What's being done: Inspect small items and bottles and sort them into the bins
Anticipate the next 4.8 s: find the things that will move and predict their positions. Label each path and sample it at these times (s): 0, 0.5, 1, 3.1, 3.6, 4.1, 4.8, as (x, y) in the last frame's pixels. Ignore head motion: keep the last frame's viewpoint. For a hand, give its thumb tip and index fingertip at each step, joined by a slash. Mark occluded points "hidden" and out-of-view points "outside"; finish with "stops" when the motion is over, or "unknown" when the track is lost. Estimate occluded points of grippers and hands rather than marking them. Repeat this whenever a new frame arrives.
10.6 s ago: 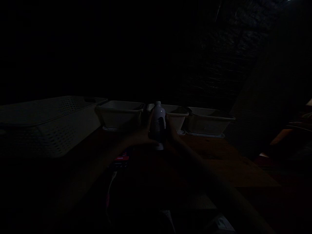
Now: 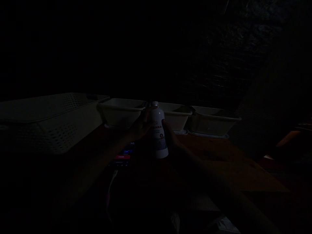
left hand: (155, 120)/(156, 107) (155, 120)/(157, 107) (154, 119)/(156, 107) (154, 117)/(158, 107) (149, 124)/(156, 107) (148, 126)/(156, 107) (152, 128)/(158, 108)
right hand: (163, 120)/(152, 122) (161, 122)/(155, 121) (159, 122)/(153, 120) (170, 121)/(152, 123) (169, 119)/(152, 123) stops

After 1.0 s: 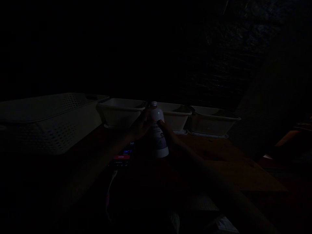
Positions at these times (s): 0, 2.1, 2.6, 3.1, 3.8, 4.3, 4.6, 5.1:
left hand: (154, 119)/(156, 106) (154, 117)/(157, 107) (149, 124)/(156, 107) (148, 126)/(156, 107) (152, 128)/(157, 107) (148, 126)/(157, 107) (148, 124)/(158, 107) (151, 127)/(158, 107)
right hand: (159, 121)/(153, 120) (169, 121)/(152, 123) (168, 119)/(152, 123) (168, 119)/(152, 122) (167, 119)/(152, 124) (163, 121)/(153, 124) stops

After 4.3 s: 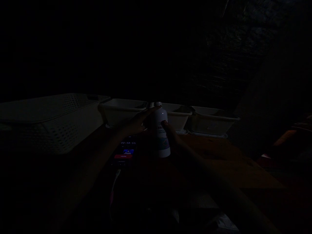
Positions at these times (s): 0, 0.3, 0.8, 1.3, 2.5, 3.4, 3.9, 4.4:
left hand: (150, 126)/(159, 108) (149, 125)/(159, 108) (152, 127)/(160, 108) (151, 126)/(160, 108) (149, 127)/(151, 126) stops
right hand: (164, 121)/(154, 124) (165, 122)/(155, 125) (165, 121)/(154, 126) (164, 121)/(155, 125) (169, 118)/(157, 122) (168, 118)/(159, 121) (167, 120)/(158, 120) (165, 120)/(162, 117)

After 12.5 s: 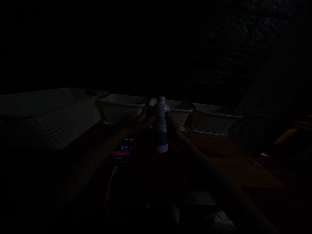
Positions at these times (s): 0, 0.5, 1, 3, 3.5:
left hand: (154, 118)/(155, 108) (159, 130)/(155, 103) (159, 130)/(155, 104) (155, 140)/(152, 106) (155, 139)/(151, 107)

